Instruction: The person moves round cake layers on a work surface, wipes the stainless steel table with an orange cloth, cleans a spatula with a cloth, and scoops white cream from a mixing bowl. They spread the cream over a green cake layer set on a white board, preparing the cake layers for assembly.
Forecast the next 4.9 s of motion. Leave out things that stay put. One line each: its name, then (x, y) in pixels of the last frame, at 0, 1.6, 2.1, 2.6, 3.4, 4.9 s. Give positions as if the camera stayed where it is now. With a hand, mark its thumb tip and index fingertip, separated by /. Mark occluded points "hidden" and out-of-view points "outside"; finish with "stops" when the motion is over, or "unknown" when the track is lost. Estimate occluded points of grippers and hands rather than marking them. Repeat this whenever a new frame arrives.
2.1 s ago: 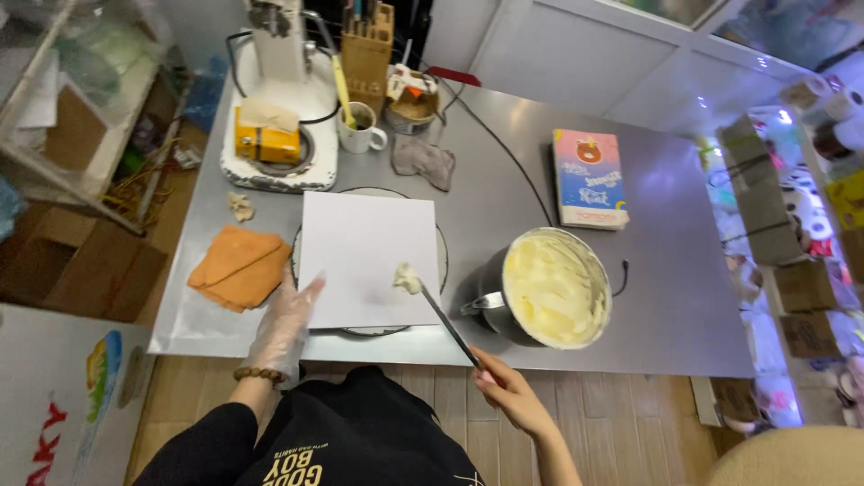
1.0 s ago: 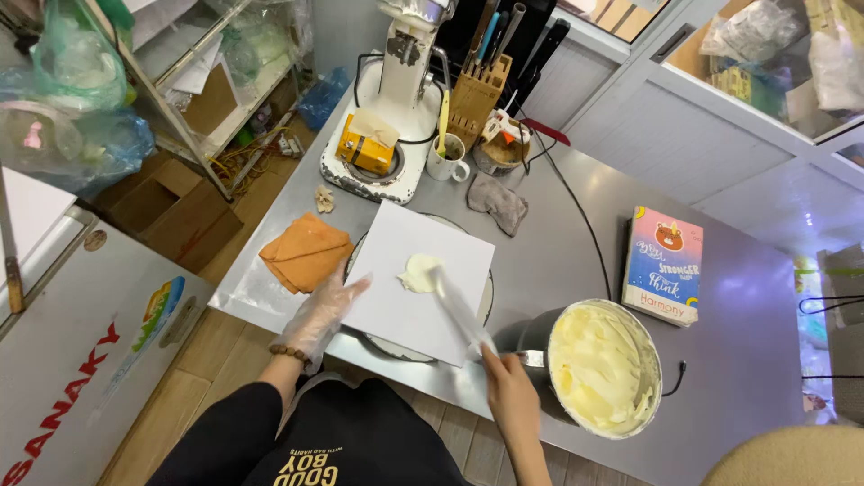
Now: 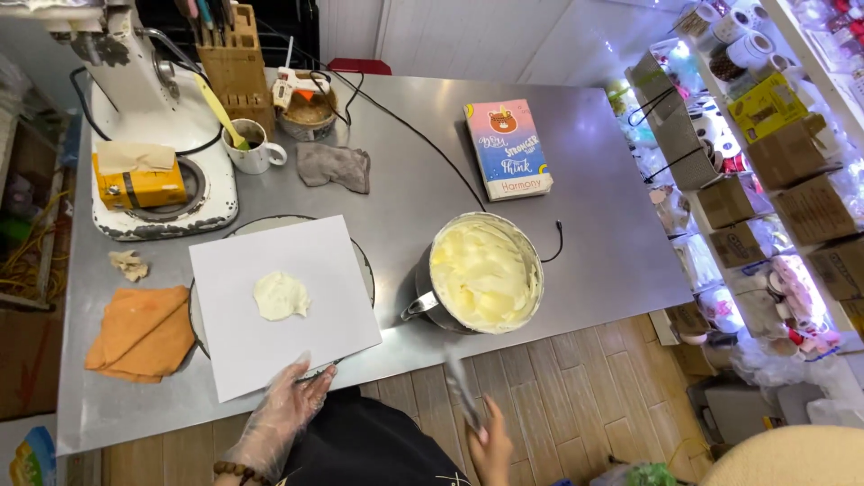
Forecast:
long metal icing spatula with pink handle: (466, 398) hidden hidden hidden (355, 304) (159, 283)
square white cake board: (285, 305) outside outside outside (230, 314) (271, 306)
round green cake layer: hidden outside outside outside (250, 302) (227, 305)
yellow-handled pastry brush: (220, 112) (220, 112) (220, 112) (220, 112) (220, 112) (198, 117)
left hand: (303, 361)/(307, 363) outside outside outside (253, 286)/(254, 260) (185, 359)/(192, 353)

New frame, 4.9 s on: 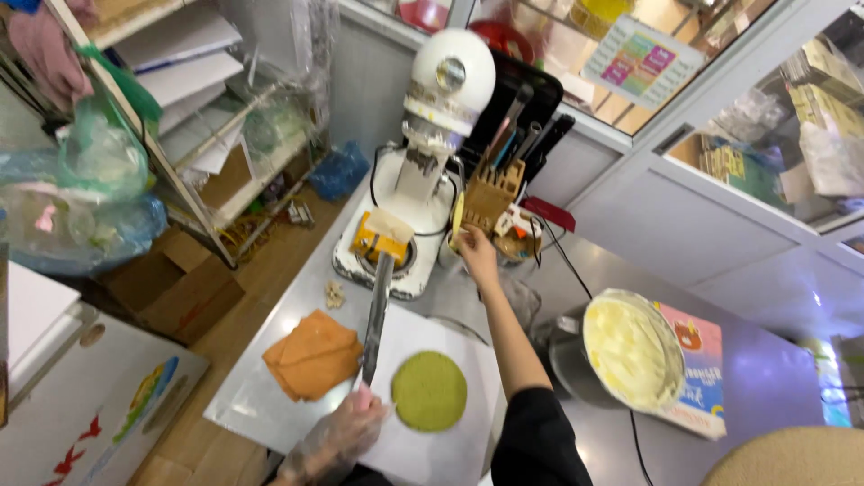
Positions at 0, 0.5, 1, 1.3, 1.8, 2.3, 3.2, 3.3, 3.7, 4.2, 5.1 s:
long metal icing spatula with pink handle: (374, 331) (382, 356) (396, 342) (398, 349) (406, 337) (408, 343) (409, 354) (410, 353) (406, 346) (557, 399) (633, 377)
yellow-handled pastry brush: (458, 220) (472, 224) (496, 247) (496, 249) (514, 283) (470, 436) (473, 397) (483, 388) (478, 267) (465, 261) (465, 261)
left hand: (356, 404)/(362, 401) (386, 429)/(368, 435) (384, 415)/(389, 417) (388, 420)/(391, 422) (393, 413)/(406, 409) (383, 410)/(384, 401) (391, 414)/(404, 414) (386, 410)/(399, 409) (378, 405)/(382, 399) (473, 457)/(477, 408) (396, 375)/(377, 367)
right hand: (457, 239)/(466, 228) (469, 218)/(474, 226) (491, 239)/(495, 251) (498, 238)/(499, 253) (521, 278)/(518, 282) (466, 449)/(474, 441) (465, 386)/(468, 392) (481, 374)/(483, 384) (471, 273)/(491, 259) (528, 430)/(504, 434) (642, 379)/(647, 381)

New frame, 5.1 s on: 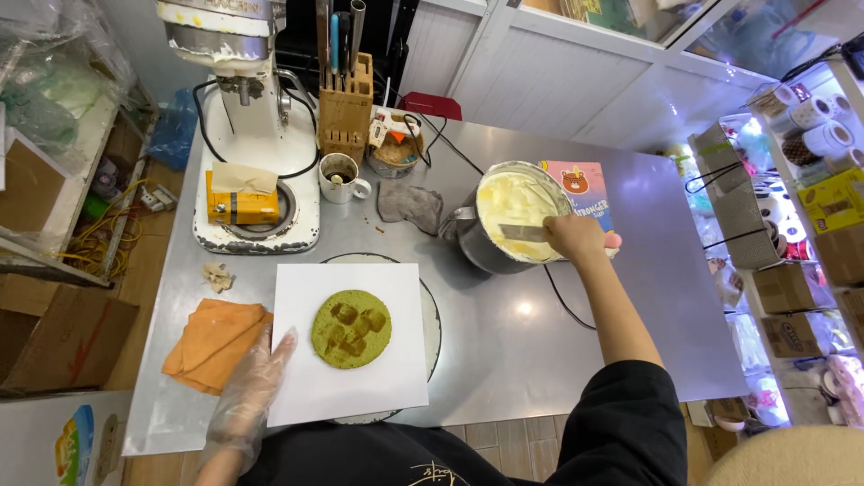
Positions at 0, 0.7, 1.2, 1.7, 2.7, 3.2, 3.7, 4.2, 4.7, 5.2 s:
long metal icing spatula with pink handle: (543, 235) (546, 238) (547, 229) (551, 233) (411, 344) (568, 218) (547, 222) (537, 226) (446, 309) (423, 328)
right hand: (550, 233)/(555, 233) (559, 242)/(559, 244) (551, 230)/(555, 230) (562, 241)/(561, 239) (443, 370)/(430, 349) (571, 238)/(566, 225) (552, 227)/(552, 218) (540, 228)/(535, 225) (483, 345)/(468, 320) (456, 358)/(445, 337)

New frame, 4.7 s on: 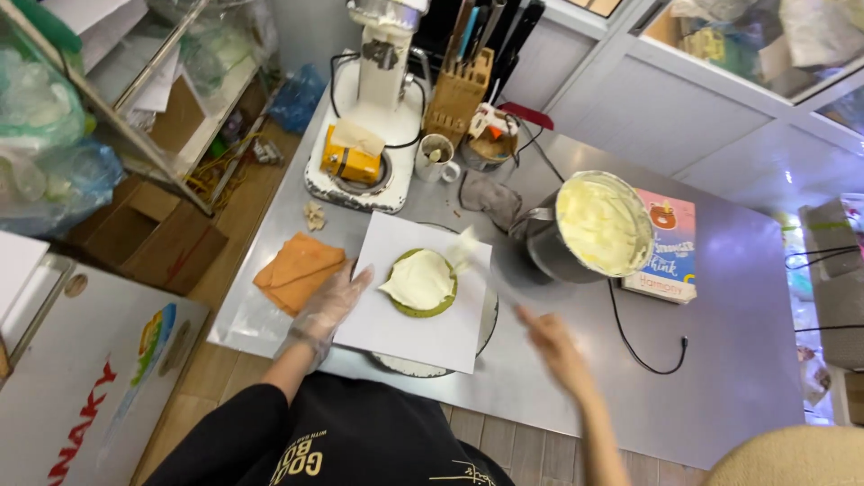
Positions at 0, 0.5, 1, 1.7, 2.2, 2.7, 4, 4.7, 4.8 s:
long metal icing spatula with pink handle: (502, 289) (476, 302) (449, 338) (490, 325) (632, 216) (617, 236) (440, 298) (347, 264) (334, 278)
left hand: (369, 274)/(363, 266) (373, 275)/(352, 265) (370, 275)/(350, 267) (366, 279)/(347, 271) (365, 277)/(350, 267) (366, 277)/(345, 268) (341, 278)/(328, 265) outside (4, 344)/outside
right hand: (531, 331)/(521, 305) (501, 338)/(494, 316) (481, 361)/(472, 343) (515, 353)/(509, 336) (641, 227)/(636, 223) (622, 234)/(614, 246) (445, 343)/(447, 314) (357, 306)/(350, 308) (357, 317)/(348, 324)

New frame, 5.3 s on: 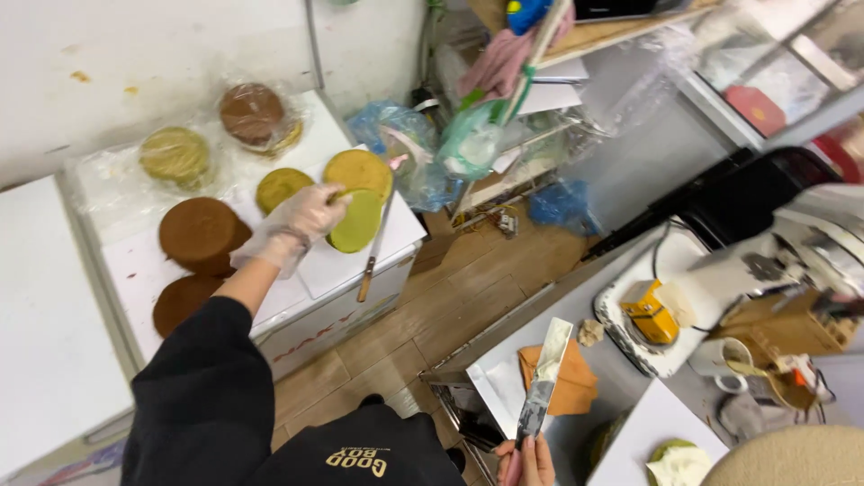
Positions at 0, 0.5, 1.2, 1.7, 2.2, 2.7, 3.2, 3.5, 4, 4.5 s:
long metal icing spatula with pink handle: (539, 394) outside outside outside outside outside outside outside outside outside
square white cake board: (664, 446) (664, 446) (664, 446) (664, 446) (664, 446) outside outside outside outside outside
round green cake layer: (354, 220) (613, 399) outside outside outside outside stops
left hand: (349, 204)/(348, 194) (609, 372)/(611, 359) outside outside outside (607, 436)/(592, 417) (608, 443)/(578, 417) (609, 446)/(580, 419) (610, 452)/(583, 429) (617, 463)/(589, 440)
right hand: (532, 445)/(527, 423) outside outside outside outside outside outside outside outside outside

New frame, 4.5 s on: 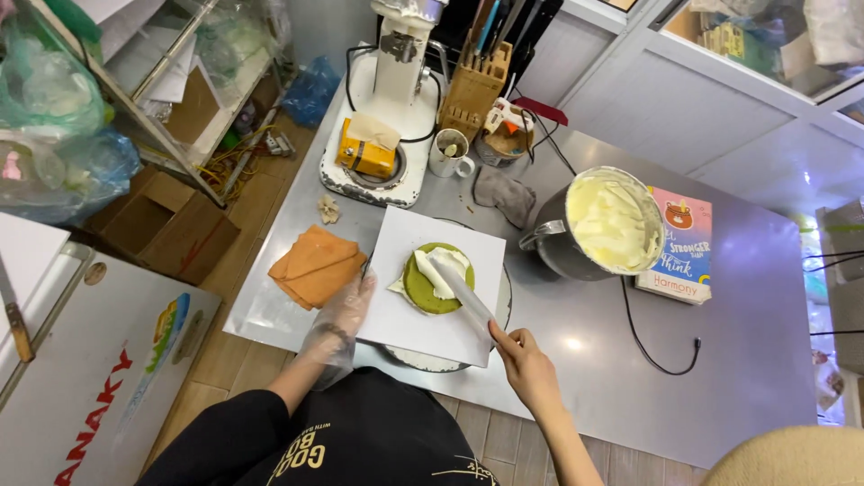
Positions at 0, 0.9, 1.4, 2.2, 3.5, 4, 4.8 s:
long metal icing spatula with pink handle: (471, 304) (479, 321) (495, 315) (646, 242) (463, 317) (642, 257) (680, 261)
right hand: (501, 348)/(490, 324) (512, 349)/(502, 333) (526, 347)/(518, 332) (664, 252)/(667, 257) (494, 348)/(487, 327) (615, 302)/(631, 278) (729, 282)/(715, 277)

